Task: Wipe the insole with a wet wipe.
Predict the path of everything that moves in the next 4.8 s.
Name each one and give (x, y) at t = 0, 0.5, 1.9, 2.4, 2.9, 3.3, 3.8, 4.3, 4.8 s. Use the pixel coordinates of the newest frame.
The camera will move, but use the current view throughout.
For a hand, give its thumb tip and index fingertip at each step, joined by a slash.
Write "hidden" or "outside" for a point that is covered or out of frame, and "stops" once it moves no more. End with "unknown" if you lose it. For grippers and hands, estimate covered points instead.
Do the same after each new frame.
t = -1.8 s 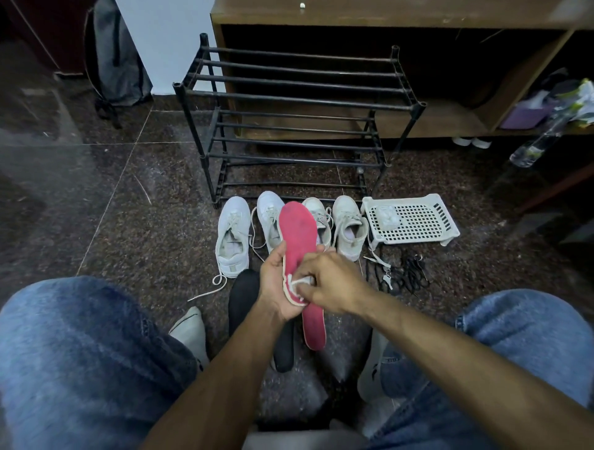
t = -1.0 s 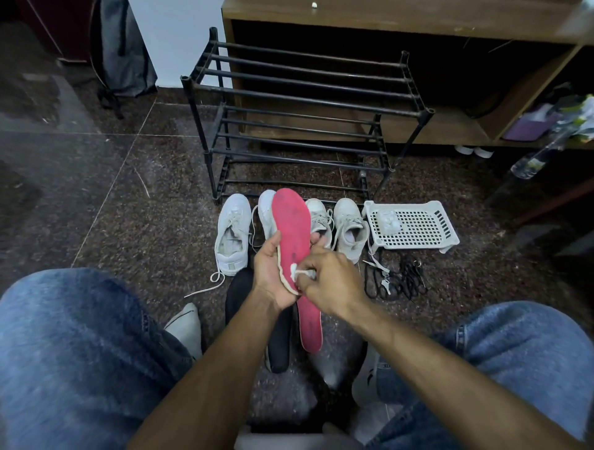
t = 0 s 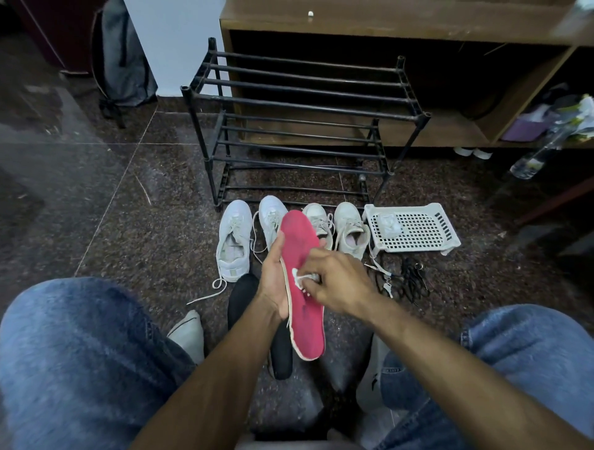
pink insole: (303, 292) (306, 295) (315, 306) (315, 308) (312, 297) (311, 293) (300, 294) (295, 259) (298, 246)
crumpled white wet wipe: (301, 279) (303, 275) (323, 252) (325, 250) (329, 252) (319, 253) (301, 283) (307, 253) (299, 262)
left hand: (288, 232)/(324, 248) (296, 241)/(329, 254) (318, 279)/(331, 259) (319, 284)/(334, 263) (314, 270)/(325, 251) (309, 267)/(314, 252) (296, 258)/(300, 253) (299, 236)/(315, 248) (290, 236)/(322, 241)
right hand: (302, 278)/(296, 280) (306, 269)/(297, 270) (323, 246)/(315, 241) (328, 247)/(321, 243) (329, 246)/(326, 239) (320, 249)/(315, 246) (301, 281)/(294, 282) (305, 248)/(303, 250) (298, 259)/(294, 255)

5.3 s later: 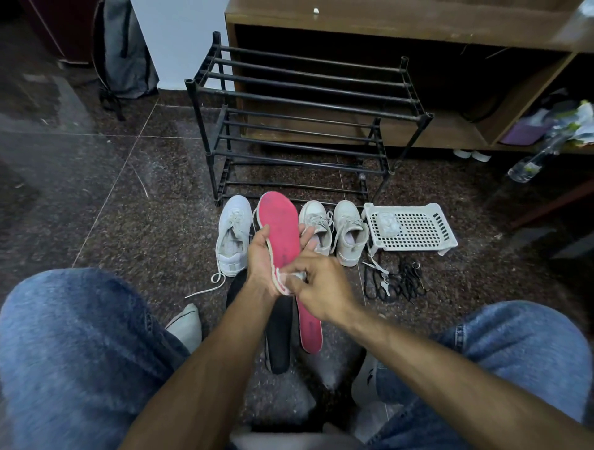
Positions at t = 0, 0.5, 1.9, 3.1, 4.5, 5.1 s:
pink insole: (282, 241) (298, 240) (306, 235) (317, 303) (299, 292) (297, 292)
crumpled white wet wipe: (287, 278) (296, 260) (301, 266) (301, 229) (304, 264) (305, 233)
left hand: (275, 227)/(306, 232) (292, 233)/(317, 235) (293, 232)/(318, 232) (287, 226)/(328, 240) (290, 232)/(317, 251) (293, 233)/(318, 244)
right hand: (285, 278)/(278, 274) (300, 255)/(292, 256) (302, 262)/(295, 256) (301, 226)/(296, 225) (299, 257)/(298, 258) (305, 229)/(305, 226)

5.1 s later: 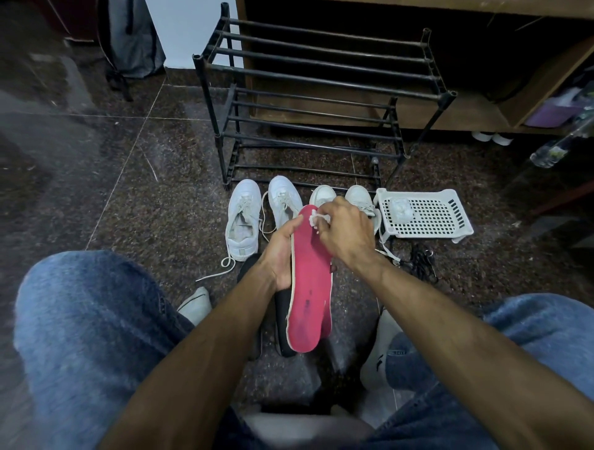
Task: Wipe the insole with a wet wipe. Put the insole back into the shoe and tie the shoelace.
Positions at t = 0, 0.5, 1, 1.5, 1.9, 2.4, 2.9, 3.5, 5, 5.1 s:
pink insole: (309, 278) (302, 240) (309, 282) (322, 287) (322, 285) stops
pink insole: (328, 315) (328, 315) (328, 315) (353, 260) (347, 271) (345, 282) stops
crumpled white wet wipe: (317, 219) (317, 317) (326, 293) (358, 290) (354, 285) hidden hidden hidden hidden hidden
black insole: (248, 268) (248, 268) (248, 268) (248, 268) (248, 268) (248, 268) (248, 268) (277, 246) (260, 216) (258, 215)
left hand: (305, 218)/(330, 230) (280, 200)/(306, 206) (296, 252)/(308, 262) (314, 306)/(321, 289) (317, 300)/(323, 289) (378, 245)/(393, 227) (381, 247)/(394, 232) (257, 276)/(254, 276) (233, 237)/(228, 235) (238, 249)/(227, 248)
right hand: (318, 214)/(317, 211) (320, 315)/(312, 315) (321, 292)/(321, 290) (357, 289)/(357, 292) (353, 283)/(356, 290) (412, 210)/(413, 207) (400, 217)/(398, 207) (328, 281)/(324, 282) (267, 275)/(279, 251) (265, 273)/(278, 249)

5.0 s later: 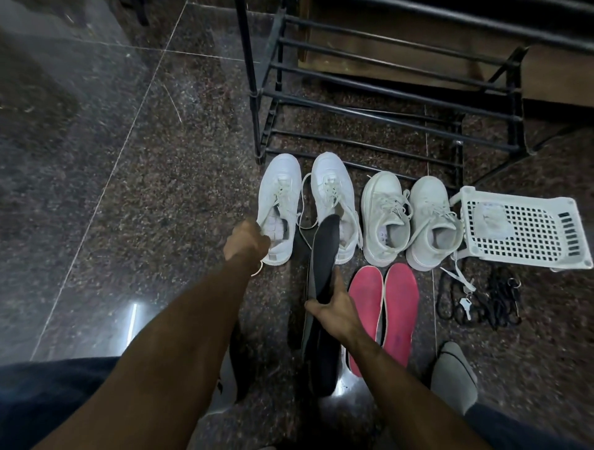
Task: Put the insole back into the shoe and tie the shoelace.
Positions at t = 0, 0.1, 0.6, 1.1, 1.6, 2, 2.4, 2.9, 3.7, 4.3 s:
black insole: (320, 278) (320, 277) (313, 272) (307, 254) (316, 274) (340, 296) (328, 320) (298, 324) (289, 336) (289, 336)
white sneaker: (278, 209) (277, 222) (277, 239) (278, 239) (276, 250) (281, 251) (267, 245) (248, 214) (264, 215) (255, 222)
left hand: (264, 238)/(257, 231) (269, 254)/(255, 247) (263, 258)/(273, 239) (267, 246)/(265, 249) (276, 245)/(273, 237) (281, 240)/(272, 234) (265, 240)/(256, 231) (239, 205)/(230, 197) (255, 222)/(255, 225) (269, 252)/(269, 249)
right hand: (305, 304)/(322, 269) (303, 303)/(321, 266) (297, 290)/(308, 260) (288, 274)/(306, 251) (311, 295)/(323, 280) (333, 315)/(352, 300) (324, 342)/(344, 324) (284, 347)/(313, 325) (269, 233)/(277, 244) (274, 227)/(282, 212)

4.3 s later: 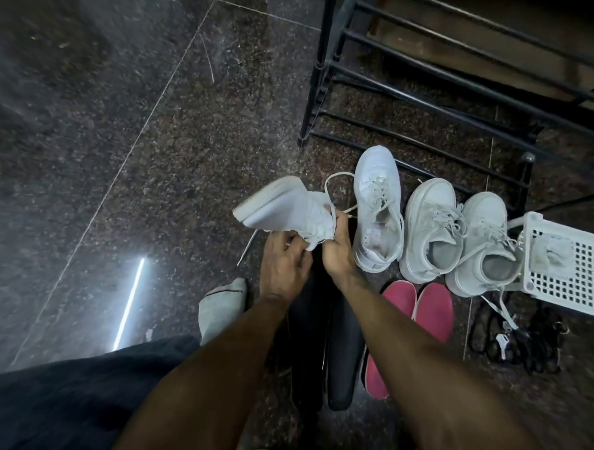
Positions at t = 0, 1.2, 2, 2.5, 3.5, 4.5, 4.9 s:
black insole: (306, 339) (305, 357) (306, 340) (340, 336) (300, 256) (301, 261) (303, 262)
white sneaker: (290, 212) (293, 220) (291, 219) (292, 221) (293, 215) (294, 232) (294, 233)
left hand: (303, 251)/(303, 246) (294, 213)/(287, 209) (296, 218)/(294, 214) (297, 217)/(296, 216) (300, 222)/(298, 222) (303, 232)/(299, 230) (307, 235)/(302, 236)
right hand: (314, 224)/(323, 207) (292, 315)/(324, 295) (292, 356)/(331, 307) (325, 353)/(359, 311) (288, 288)/(319, 242) (311, 257)/(316, 263) (315, 265)/(312, 265)

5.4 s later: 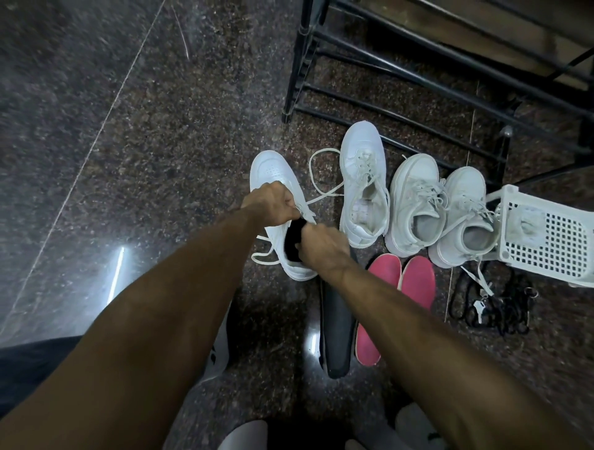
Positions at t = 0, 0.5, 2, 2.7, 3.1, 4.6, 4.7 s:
black insole: (293, 240) (296, 238) hidden (274, 210) stops
black insole: (336, 323) (336, 323) (336, 323) (354, 311) (379, 326) (367, 330) (367, 330)
white sneaker: (283, 213) (284, 212) (280, 187) stops
white sneaker: (364, 185) (364, 185) (364, 185) (351, 197) (346, 204) (366, 205) (358, 220)
left hand: (298, 215)/(292, 215) (297, 217)/(292, 215) (283, 188)/(294, 176) (346, 254)/(344, 240) (338, 224)/(330, 217) (327, 232)/(327, 213) (323, 236)/(328, 215)
right hand: (305, 240)/(307, 235) (288, 252)/(303, 257) (365, 254)/(365, 251) (327, 331)/(375, 299) (359, 291)/(399, 279) (369, 246)/(370, 238) (364, 251)/(366, 244)

